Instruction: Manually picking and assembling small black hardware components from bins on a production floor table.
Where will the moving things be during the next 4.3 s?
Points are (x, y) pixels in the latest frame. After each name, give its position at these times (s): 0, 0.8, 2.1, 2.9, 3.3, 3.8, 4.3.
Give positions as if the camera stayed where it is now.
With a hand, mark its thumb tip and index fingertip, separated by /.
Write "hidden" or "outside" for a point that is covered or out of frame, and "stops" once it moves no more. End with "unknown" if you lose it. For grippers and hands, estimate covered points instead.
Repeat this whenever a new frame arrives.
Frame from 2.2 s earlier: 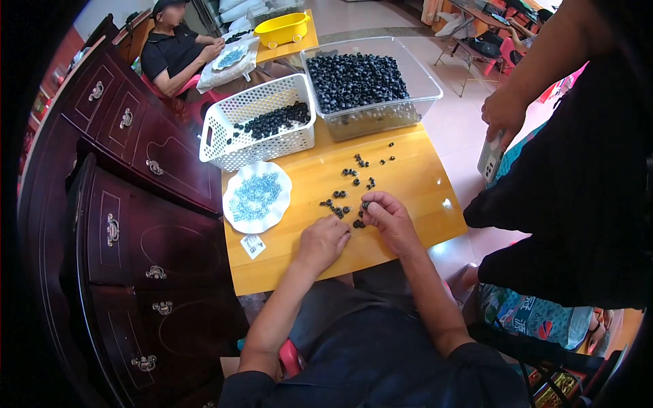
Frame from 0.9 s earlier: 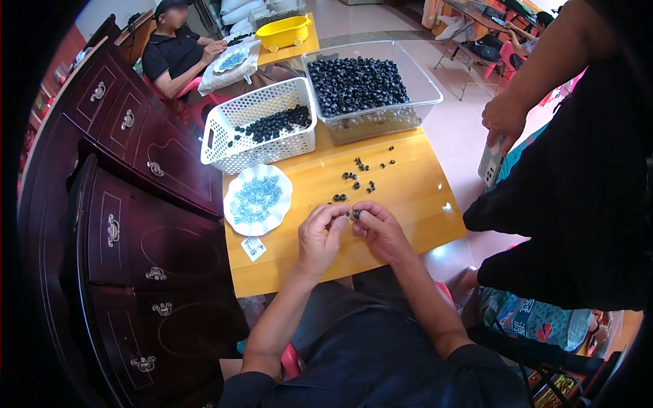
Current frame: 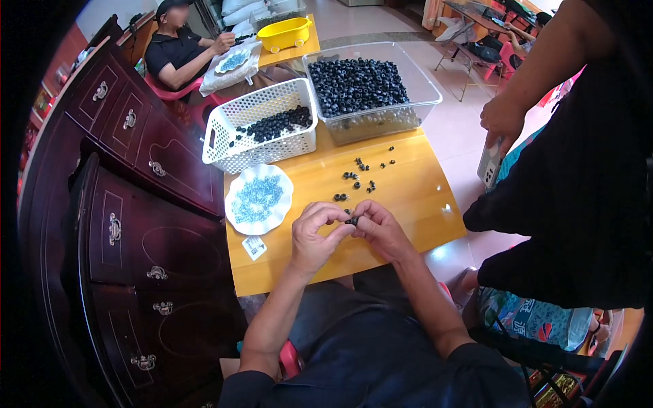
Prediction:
small black round cap: (353, 220) (353, 227) (348, 246) (332, 232) hidden hidden hidden
left hand: (350, 227)/(344, 218) (351, 234)/(348, 226) (351, 254)/(350, 243) (333, 237)/(335, 229) (283, 159)/(279, 140) (325, 213)/(327, 202) (334, 214)/(334, 206)
right hand: (359, 219)/(356, 213) (358, 226)/(352, 221) (352, 247)/(352, 230) (354, 229)/(355, 222) (368, 210)/(370, 209) (370, 213)/(371, 210) unknown

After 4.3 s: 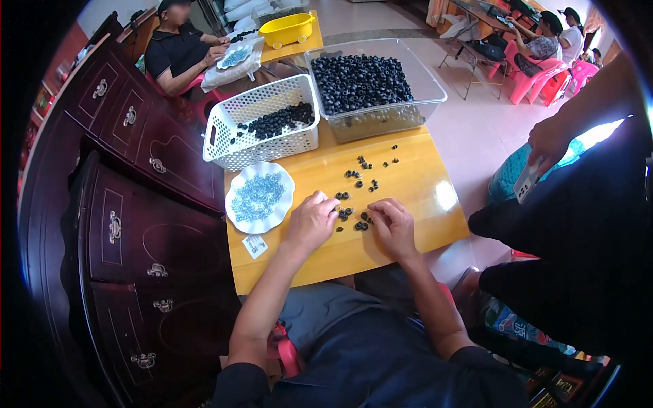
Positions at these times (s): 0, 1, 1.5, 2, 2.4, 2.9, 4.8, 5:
small black round cap: hidden hidden hidden hidden (337, 204) (346, 220) (357, 216) (358, 215)
left hand: (335, 213)/(336, 205) (341, 210)/(338, 208) (320, 200)/(317, 199) (313, 216)/(312, 214) (311, 217)/(310, 215) (335, 225)/(334, 219) (328, 213)/(328, 205) (327, 212)/(325, 210)

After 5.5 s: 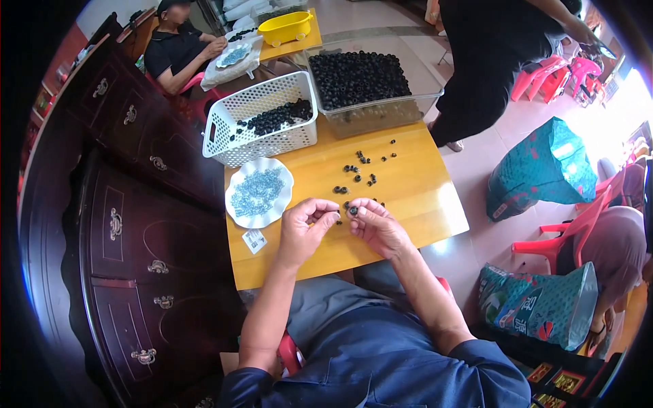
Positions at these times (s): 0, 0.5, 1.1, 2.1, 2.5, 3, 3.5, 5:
small black round cap: (353, 211) (351, 216) (347, 218) (348, 233) (345, 232) (337, 232) hidden hidden
left hand: (334, 214)/(335, 210) (346, 218)/(343, 213) (343, 224)/(341, 217) (352, 245)/(353, 227) (352, 241)/(348, 228) (346, 239)/(340, 229) (320, 241)/(319, 231) (341, 207)/(339, 200)
right hand: (361, 210)/(355, 204) (357, 216)/(355, 209) (354, 219)/(353, 212) (354, 228)/(356, 219) (351, 228)/(356, 220) (343, 227)/(348, 221) (304, 133)/(303, 129) (382, 214)/(379, 209)

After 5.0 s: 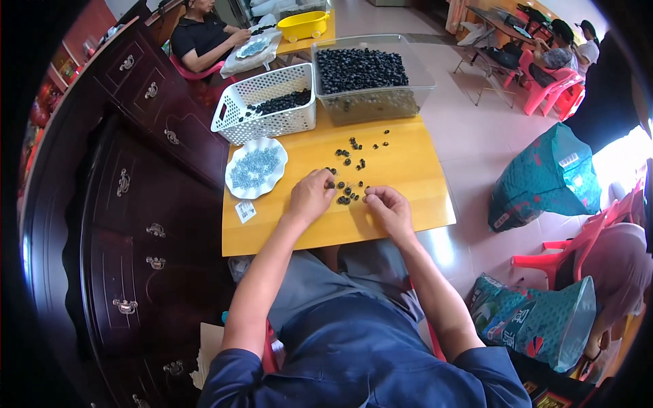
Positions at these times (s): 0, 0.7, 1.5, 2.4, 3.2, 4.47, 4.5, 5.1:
small black round cap: hidden hidden (350, 201) (382, 188) (381, 183) (384, 182) (385, 181) (360, 193)
left hand: (332, 189)/(331, 182) (355, 203)/(360, 194) (347, 208)/(348, 191) (333, 200)/(336, 185) (352, 182)/(351, 179) (360, 187)/(361, 185) (360, 187)/(361, 184) (354, 198)/(354, 174)
right hand: (370, 199)/(368, 195) (360, 199)/(355, 195) (354, 205)/(354, 202) (380, 189)/(387, 189) (385, 185)/(385, 178) (387, 184)/(387, 177) (387, 184)/(387, 177) (365, 195)/(361, 188)

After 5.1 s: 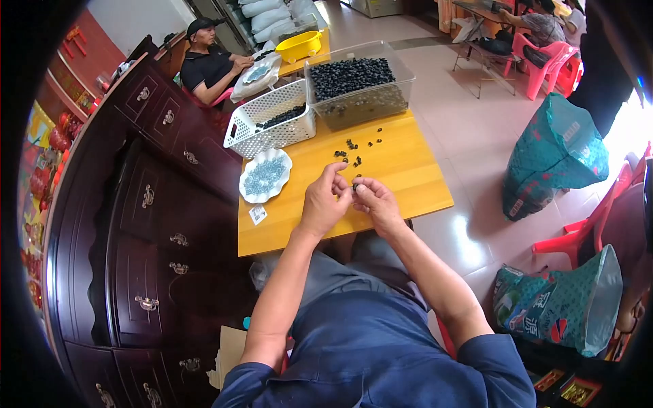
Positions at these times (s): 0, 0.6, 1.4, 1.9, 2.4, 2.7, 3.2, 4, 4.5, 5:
small black round cap: (355, 187) (349, 194) (370, 177) (360, 182) (352, 189) (348, 192) (346, 194) (341, 201) stops
left hand: (347, 190)/(344, 168) (344, 196)/(345, 172) (338, 202)/(337, 197) (343, 203)/(341, 200) (335, 191)/(335, 188) (342, 192)/(342, 189) (340, 195)/(339, 193) (334, 203)/(332, 200) (341, 210)/(344, 199) (344, 209)/(345, 203)
right hand: (359, 188)/(356, 183) (352, 195)/(345, 192) (376, 181)/(369, 174) (369, 182)/(362, 176) (359, 189)/(353, 184) (353, 193)/(348, 189) (351, 196)/(348, 191) (345, 201)/(343, 196) (347, 204)/(349, 197) (347, 207)/(354, 204)

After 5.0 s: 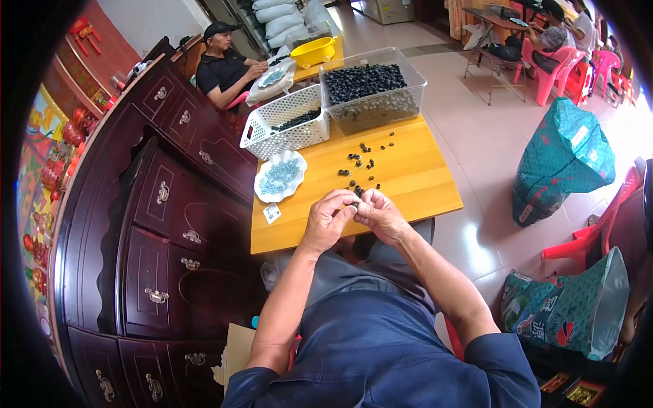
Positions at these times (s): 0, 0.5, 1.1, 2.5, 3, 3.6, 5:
small black round cap: (355, 205) (355, 205) (328, 189) hidden hidden hidden hidden
left hand: (358, 208)/(358, 203) (358, 207)/(358, 204) (329, 191)/(330, 187) (342, 180)/(344, 173) (352, 177)/(353, 174) (354, 175)/(355, 171) (348, 203)/(350, 202)
right hand: (360, 207)/(367, 204) (362, 206)/(367, 204) (355, 208)/(357, 209) (358, 206)/(360, 207) (363, 199)/(359, 202) (380, 185)/(374, 188) (356, 205)/(353, 208)

